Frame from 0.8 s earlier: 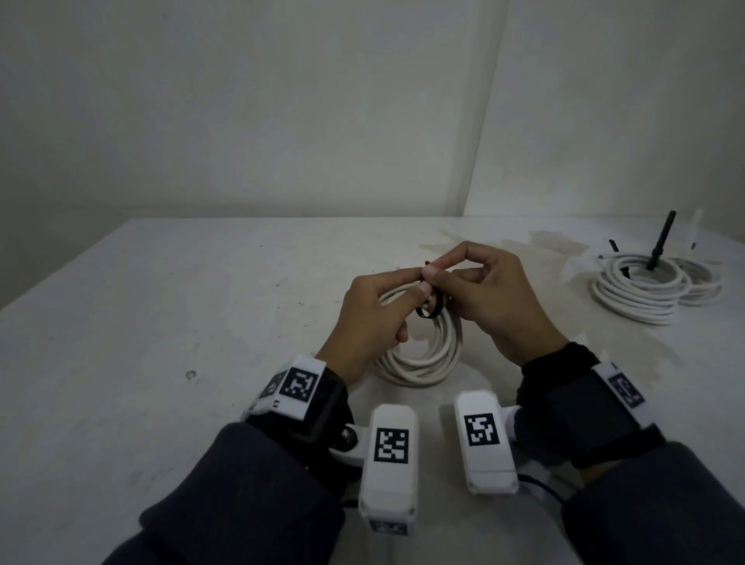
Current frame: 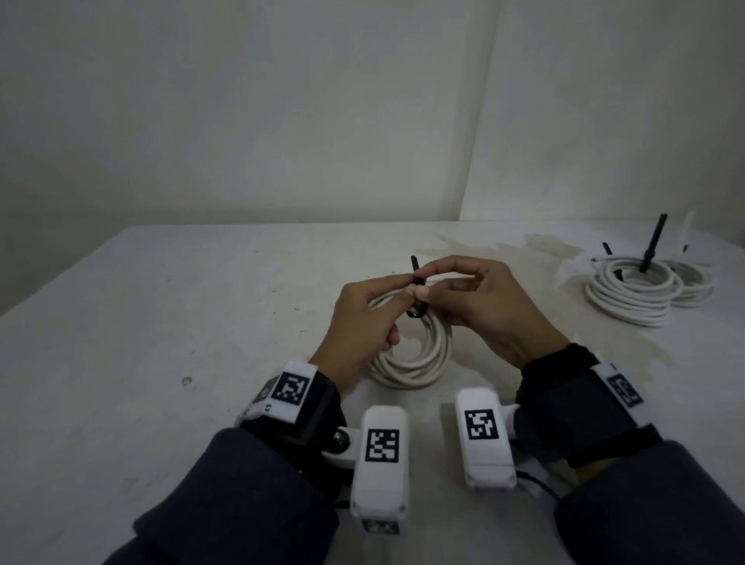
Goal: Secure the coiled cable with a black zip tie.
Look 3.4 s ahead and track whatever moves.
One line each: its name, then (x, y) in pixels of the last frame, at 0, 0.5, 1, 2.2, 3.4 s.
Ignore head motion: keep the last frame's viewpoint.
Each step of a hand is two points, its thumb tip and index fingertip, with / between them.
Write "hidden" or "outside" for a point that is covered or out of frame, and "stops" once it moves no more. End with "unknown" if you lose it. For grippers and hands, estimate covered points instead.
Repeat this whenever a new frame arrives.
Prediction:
coiled white cable: (410, 340) (409, 339) (413, 344) (432, 359) (417, 343)
black zip tie: (418, 285) (417, 285) (418, 294) (450, 292) (437, 258)
left hand: (409, 287)/(419, 274) (408, 285)/(417, 272) (408, 288)/(419, 279) (439, 295)/(449, 307) (437, 283)/(433, 288)
right hand: (413, 294)/(414, 276) (415, 301)/(412, 272) (408, 316)/(414, 280) (450, 270)/(453, 265) (432, 261)/(423, 270)

